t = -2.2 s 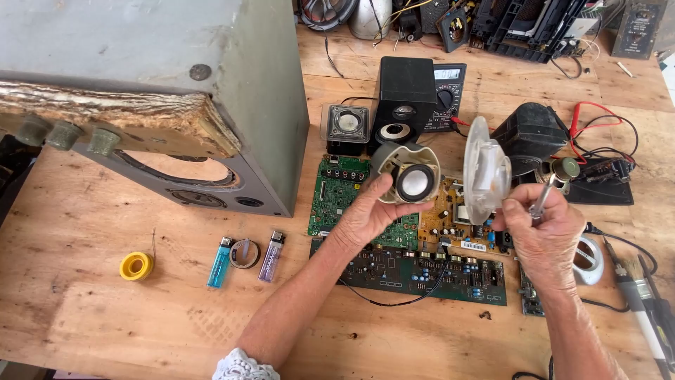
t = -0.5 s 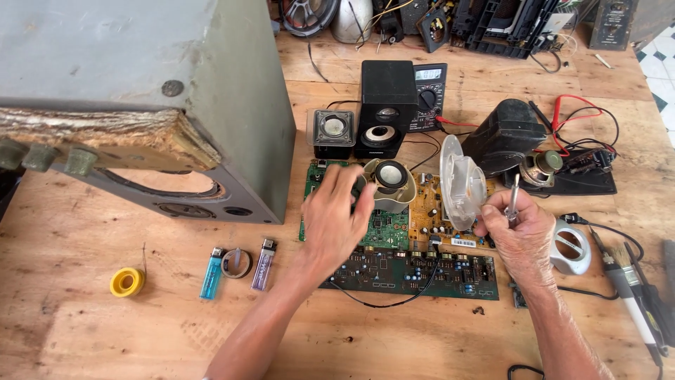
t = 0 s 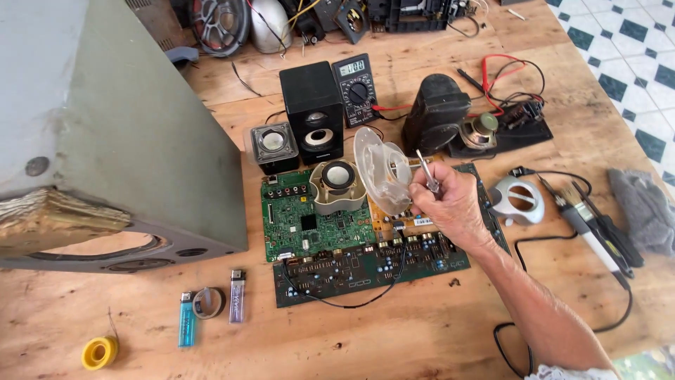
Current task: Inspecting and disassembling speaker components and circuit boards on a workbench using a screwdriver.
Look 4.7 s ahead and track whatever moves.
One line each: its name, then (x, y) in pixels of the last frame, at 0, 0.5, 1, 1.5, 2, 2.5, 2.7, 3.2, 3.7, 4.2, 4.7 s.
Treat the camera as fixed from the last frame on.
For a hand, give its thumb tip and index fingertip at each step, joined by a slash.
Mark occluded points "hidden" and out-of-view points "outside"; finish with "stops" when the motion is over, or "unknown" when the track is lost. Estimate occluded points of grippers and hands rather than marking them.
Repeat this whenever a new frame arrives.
clear apple-shaped plastic faceplate: (382, 172) (382, 175) (329, 218) (295, 224) (286, 228) (289, 229) (288, 230) (275, 235) stops
slim clear-handled screwdriver: (429, 177) (429, 182) (380, 250) (367, 242) (369, 255) (372, 256) (372, 257) (356, 270) (346, 261) (354, 258) (355, 258)
right hand: (409, 189)/(412, 192) (408, 192)/(411, 195) (369, 240)/(374, 239) (387, 253)/(373, 246) (381, 264)/(377, 252) (382, 265)/(377, 252) (382, 267)/(377, 256) (369, 285)/(362, 265) (367, 267)/(357, 251) (377, 264)/(364, 249) (365, 266)/(364, 254)

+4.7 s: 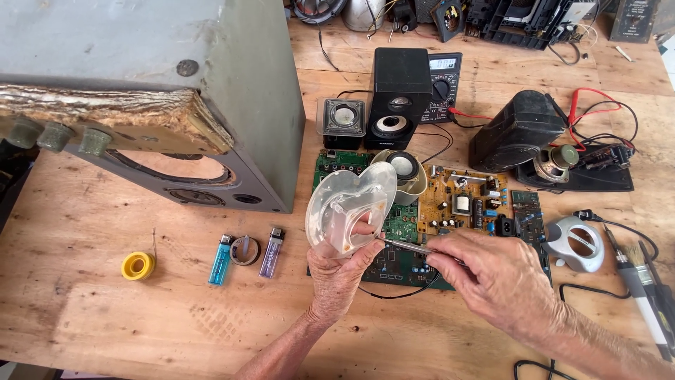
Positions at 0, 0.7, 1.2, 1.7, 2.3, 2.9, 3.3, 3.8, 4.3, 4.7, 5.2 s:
clear apple-shaped plastic faceplate: (350, 208) (345, 202) (349, 205) (397, 232) (457, 261) (465, 213) (469, 184) (421, 122) (424, 127) (423, 126) (422, 134)
slim clear-handled screwdriver: (420, 249) (433, 256) (435, 255) (456, 247) (454, 270) (454, 238) (454, 234) (494, 254) (491, 292) (514, 291) (552, 247)
left hand: (381, 243)/(374, 232) (378, 243)/(374, 228) (383, 243)/(376, 230) (400, 257)/(405, 237) (409, 269)/(432, 257) (420, 221)/(444, 209) (420, 187)/(444, 181) (407, 168)/(415, 155) (413, 173)/(423, 164) (413, 170)/(423, 162) (403, 175)/(417, 173)
right hand: (430, 260)/(429, 248) (430, 264)/(430, 252) (432, 263)/(434, 251) (435, 247)/(417, 239) (435, 261)/(433, 258) (443, 220)/(436, 212) (442, 203)/(437, 188) (497, 270)/(483, 272) (499, 305)/(492, 297) (509, 303)/(497, 295) (524, 249)/(518, 240)

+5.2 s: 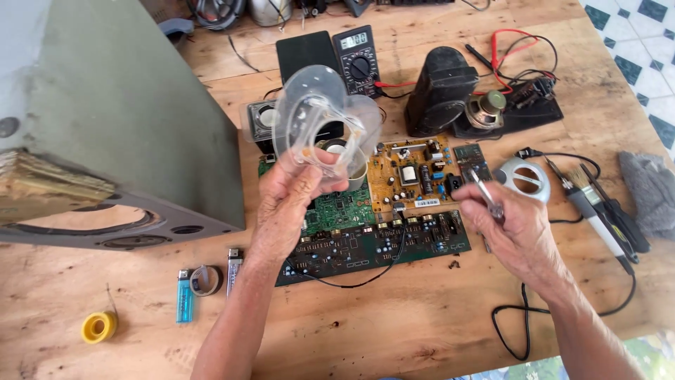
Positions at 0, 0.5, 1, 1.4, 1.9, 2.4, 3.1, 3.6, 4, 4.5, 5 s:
clear apple-shaped plastic faceplate: (325, 123) (338, 138) (336, 143) (345, 130) (341, 150) (335, 155) (336, 159) (340, 159) (339, 161) (340, 166) (329, 191)
beige apple-shaped speaker housing: (346, 170) (346, 170) (346, 170) (346, 170) (332, 165) (332, 163) (333, 164) (337, 162) (336, 166) (334, 171) (327, 193)
small speaker driver with silver cone: (335, 152) (335, 152) (336, 153) (337, 153) (337, 154) (338, 153) (339, 154) (343, 151) (342, 157) (342, 172) (336, 202)
slim clear-handled screwdriver: (487, 197) (409, 101) (388, 82) (391, 80) (382, 88) (368, 93) (363, 106) (383, 119) (380, 136) (386, 133) (383, 152)
left hand: (318, 169)/(333, 163) (326, 175)/(339, 161) (290, 149)/(294, 133) (319, 175)/(302, 147) (334, 191)/(311, 142) (331, 197)/(311, 142) (332, 197)/(311, 147) (330, 198)/(312, 156) (333, 200)/(314, 155) (327, 188)/(302, 142) (306, 234)/(293, 166)
right hand: (464, 206)/(457, 198) (383, 133)/(378, 128) (368, 116)/(361, 108) (371, 104)/(362, 99) (365, 117)/(357, 111) (352, 123)/(349, 118) (351, 132)/(348, 126) (372, 138)/(369, 136) (367, 154)/(370, 156) (372, 162)/(374, 161) (367, 182)/(369, 176)

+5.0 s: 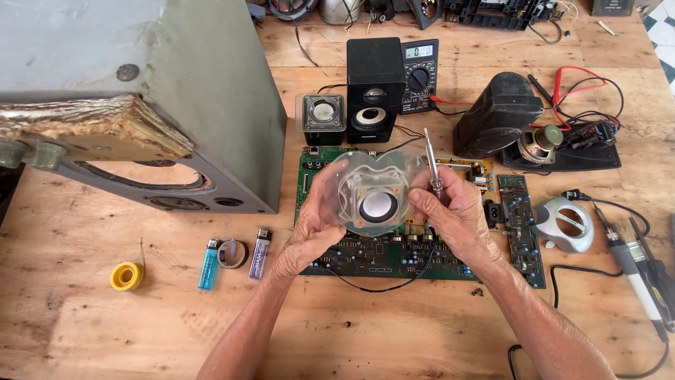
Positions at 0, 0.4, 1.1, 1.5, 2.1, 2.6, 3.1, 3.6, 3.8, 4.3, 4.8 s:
clear apple-shaped plastic faceplate: (373, 193) (360, 209) (348, 225) (347, 225) (346, 232) (351, 232) (351, 235) (349, 234) (349, 233) (365, 241) (476, 174)
beige apple-shaped speaker housing: (372, 194) (357, 210) (348, 226) (346, 227) (345, 233) (347, 232) (348, 235) (346, 234) (344, 234) (341, 227) (331, 217)
small speaker driver with silver cone: (377, 205) (363, 221) (352, 236) (352, 237) (351, 243) (353, 242) (355, 247) (351, 244) (352, 244) (340, 233) (329, 223)
slim clear-handled screwdriver: (433, 166) (415, 178) (403, 193) (400, 193) (400, 200) (403, 201) (402, 203) (403, 200) (410, 199) (439, 199) (503, 190)
left hand: (343, 230)/(344, 162) (334, 215)/(332, 173) (319, 221)/(324, 195) (318, 218)/(321, 193) (316, 222)/(321, 202) (327, 221)/(331, 198) (321, 224)/(333, 201) (312, 226)/(330, 200) (281, 229)/(330, 200) (313, 220)/(323, 197) (300, 219)/(306, 189)
right hand: (411, 192)/(414, 187) (393, 203)/(394, 201) (379, 218)/(382, 214) (379, 215)/(380, 214) (380, 221)/(381, 219) (384, 221)/(384, 220) (383, 224)/(384, 225) (384, 223)/(383, 220) (388, 226)/(387, 218) (413, 224)/(408, 214) (503, 178)/(501, 171)

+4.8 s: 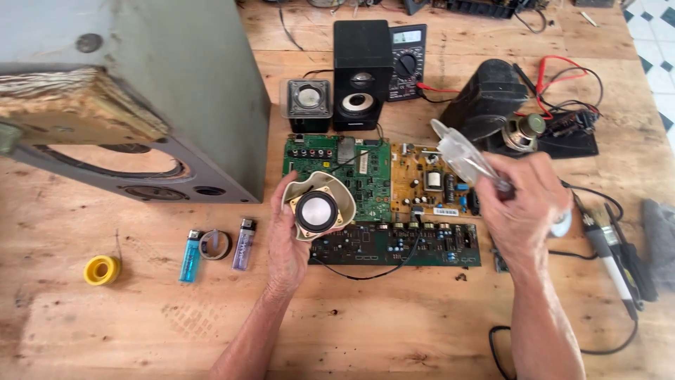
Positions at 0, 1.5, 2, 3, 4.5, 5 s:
clear apple-shaped plastic faceplate: (464, 160) (499, 177) stops
beige apple-shaped speaker housing: (319, 205) (322, 213) (330, 216) (327, 218) (353, 210) (356, 201)
small speaker driver with silver cone: (316, 211) (320, 220) (330, 226) (329, 230) (362, 214) (370, 197)
slim clear-handled screwdriver: (490, 176) (480, 215) (484, 220) (498, 229) (394, 217) (397, 186)
left hand: (287, 207)/(292, 176) (290, 215)/(293, 184) (299, 219)/(302, 186) (296, 217)/(300, 186) (326, 196)/(334, 173) (333, 184)/(343, 165)
right hand: (491, 164)/(489, 157) (487, 215)/(488, 207) (474, 208)/(480, 208) (483, 212)/(490, 215) (370, 239)/(368, 189) (379, 198)/(377, 180)

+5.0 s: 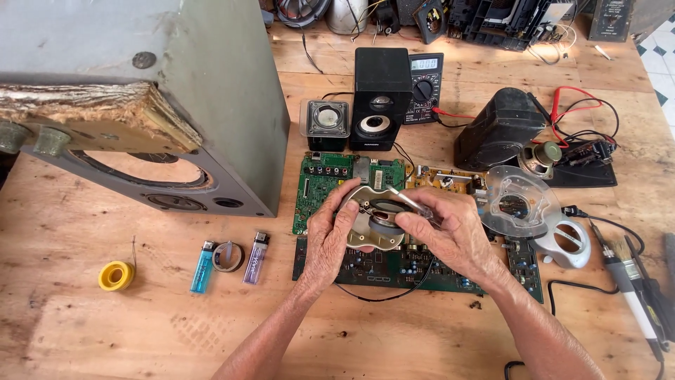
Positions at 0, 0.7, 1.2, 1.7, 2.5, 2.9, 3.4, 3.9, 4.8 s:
beige apple-shaped speaker housing: (372, 218) (378, 210) (379, 214) (375, 213) (373, 215) (370, 218) (368, 227) (366, 240) (363, 241)
small speaker driver with silver cone: (387, 215) (393, 198) (389, 199) (400, 180) (406, 208) (405, 209) (404, 213) (396, 224) (391, 227)
slim clear-handled screwdriver: (415, 206) (441, 180) (442, 182) (452, 149) (452, 158) (447, 157) (437, 157) (439, 180) (386, 232)
left hand: (350, 201)/(361, 183) (356, 189)/(368, 176) (354, 190)/(366, 184) (353, 188)/(363, 181) (350, 195)/(354, 182) (359, 209)/(362, 186) (363, 217)/(357, 194) (361, 226)/(355, 206) (354, 228)/(363, 224)
right hand: (396, 217)/(394, 199) (412, 182)/(408, 185) (410, 180)/(405, 181) (422, 154)/(415, 163) (419, 181)/(412, 184) (417, 181)/(413, 186) (411, 183)/(410, 189) (407, 201)/(405, 207) (417, 203)/(395, 216)

